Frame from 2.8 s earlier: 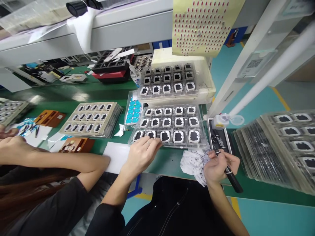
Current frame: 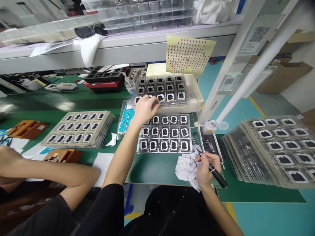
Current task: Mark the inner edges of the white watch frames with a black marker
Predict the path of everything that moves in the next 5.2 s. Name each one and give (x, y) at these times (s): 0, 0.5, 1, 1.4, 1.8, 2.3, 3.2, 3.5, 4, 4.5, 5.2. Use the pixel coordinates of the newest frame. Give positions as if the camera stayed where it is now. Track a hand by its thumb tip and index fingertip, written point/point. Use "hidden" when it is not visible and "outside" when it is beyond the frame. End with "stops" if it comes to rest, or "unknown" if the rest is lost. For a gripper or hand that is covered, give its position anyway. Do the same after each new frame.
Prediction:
clear plastic tray of watch frames: (160, 90) (160, 89) (160, 90) (160, 90) (159, 89) (159, 90) (159, 89) (159, 89) (160, 89) (159, 89) (154, 85)
black marker: (214, 171) (213, 171) (213, 171) (213, 170) (213, 170) (213, 170) (213, 170) (212, 170) (213, 170) (212, 169) (205, 166)
left hand: (134, 103)/(134, 103) (134, 105)/(134, 104) (134, 103)/(134, 103) (134, 104)/(134, 103) (135, 104)/(134, 104) (133, 103)/(134, 103) (134, 103)/(134, 102) (134, 103)/(134, 102) (134, 104)/(134, 102) (135, 109)/(133, 100) (120, 146)/(120, 140)

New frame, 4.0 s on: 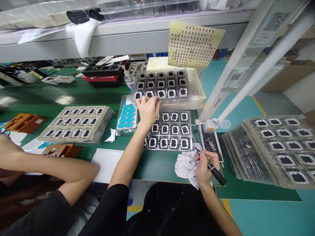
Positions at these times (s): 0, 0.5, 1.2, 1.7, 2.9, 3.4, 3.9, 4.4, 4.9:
black marker: (213, 169) (213, 169) (206, 166) (206, 166) (204, 162) (195, 165) (180, 165) (175, 165) (174, 166)
white watch frame: (145, 142) (145, 142) (145, 142) (141, 141) (164, 159) (165, 159) (158, 153) (158, 155) (156, 156)
crumpled white cloth: (187, 167) (187, 167) (187, 167) (187, 167) (187, 167) (187, 167) (191, 151) (186, 153) (186, 153)
left hand: (135, 100)/(134, 98) (135, 105)/(134, 96) (120, 143)/(120, 137) (121, 142)/(120, 141) (141, 159)/(145, 157) (145, 159)/(146, 160) (138, 156)/(140, 156) (139, 156)/(142, 157) (137, 154)/(140, 153)
right hand: (177, 151)/(178, 153) (177, 151)/(178, 152) (173, 152)/(175, 153) (173, 151)/(175, 153) (172, 150)/(174, 152) (163, 154)/(165, 153) (150, 159)/(151, 157) (147, 160)/(147, 156) (147, 159)/(147, 156)

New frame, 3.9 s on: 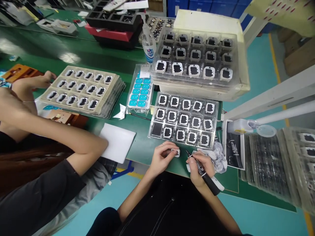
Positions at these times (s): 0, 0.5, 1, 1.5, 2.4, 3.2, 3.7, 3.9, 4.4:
black marker: (204, 174) (200, 175) (199, 176) (196, 174) (193, 174) (192, 174) stops
left hand: (153, 149)/(154, 149) (153, 150)/(156, 151) (151, 147)/(153, 146) (155, 151)/(151, 141) (158, 157)/(155, 148) (156, 156)/(156, 148) stops
right hand: (166, 156)/(168, 155) (162, 157)/(165, 154) (163, 156)/(165, 153) (163, 155)/(167, 152) (158, 157)/(157, 160) (158, 154)/(157, 158) stops

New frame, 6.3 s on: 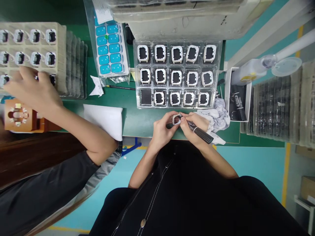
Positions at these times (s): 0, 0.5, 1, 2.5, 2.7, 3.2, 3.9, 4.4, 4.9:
black marker: (199, 133) (202, 133) (201, 134) (205, 137) (203, 137) (196, 132) (205, 144) (198, 137) (196, 137)
white watch frame: (177, 119) (177, 121) (176, 121) (151, 96) (153, 95) (149, 101) stops
white watch frame: (159, 98) (159, 98) (159, 98) (159, 98) (159, 98) (159, 98) (177, 118) (180, 122) (179, 122)
left hand: (155, 121)/(154, 113) (161, 126)/(152, 114) (161, 127)/(152, 115) (126, 101)/(119, 84) (124, 99)/(121, 83) (142, 99)/(138, 92) (157, 120)/(147, 104) (159, 122)/(154, 111) (157, 121)/(155, 112)

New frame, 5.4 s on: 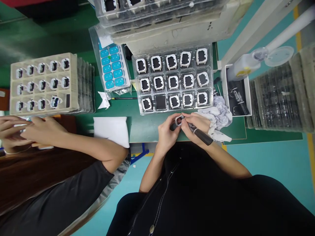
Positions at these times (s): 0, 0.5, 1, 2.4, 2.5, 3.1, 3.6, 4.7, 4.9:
black marker: (198, 132) (196, 132) (197, 131) (204, 136) (202, 134) (201, 131) (201, 131) (208, 138) (211, 138)
left hand: (156, 123)/(156, 114) (156, 123)/(156, 114) (158, 123)/(156, 115) (162, 127)/(154, 116) (163, 126)/(155, 116) (161, 125)/(156, 116) (160, 125)/(156, 116) (160, 126)/(158, 109) (157, 124)/(154, 108)
right hand: (159, 118)/(156, 123) (158, 119)/(157, 125) (158, 119)/(157, 124) (159, 125)/(160, 128) (159, 123)/(160, 128) (159, 121)/(160, 124) (159, 121)/(160, 125) (162, 127)/(163, 127) (165, 125)/(166, 125)

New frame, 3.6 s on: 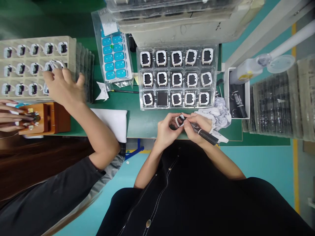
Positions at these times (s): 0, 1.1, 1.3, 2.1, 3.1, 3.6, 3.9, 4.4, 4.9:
black marker: (201, 132) (207, 139) (210, 139) (213, 140) (209, 132) (201, 132) (201, 133) (200, 133) (196, 135)
white watch frame: (180, 121) (181, 119) (181, 119) (166, 100) (163, 101) stops
white watch frame: (177, 99) (177, 99) (177, 99) (177, 99) (179, 119) stops
left hand: (159, 124)/(157, 115) (161, 125)/(159, 107) (158, 122)/(156, 106) (153, 102)/(151, 94) (163, 123)/(154, 110) (160, 121)/(154, 113) (160, 122)/(155, 113) (158, 121)/(155, 113) (157, 121)/(155, 114)
right hand: (160, 120)/(161, 123) (163, 125)/(164, 125) (166, 124)/(167, 124) (166, 123)/(168, 123) (165, 118)/(167, 119) (159, 118)/(159, 121) (159, 118)/(160, 122) (159, 118)/(160, 122) (157, 119)/(157, 124)

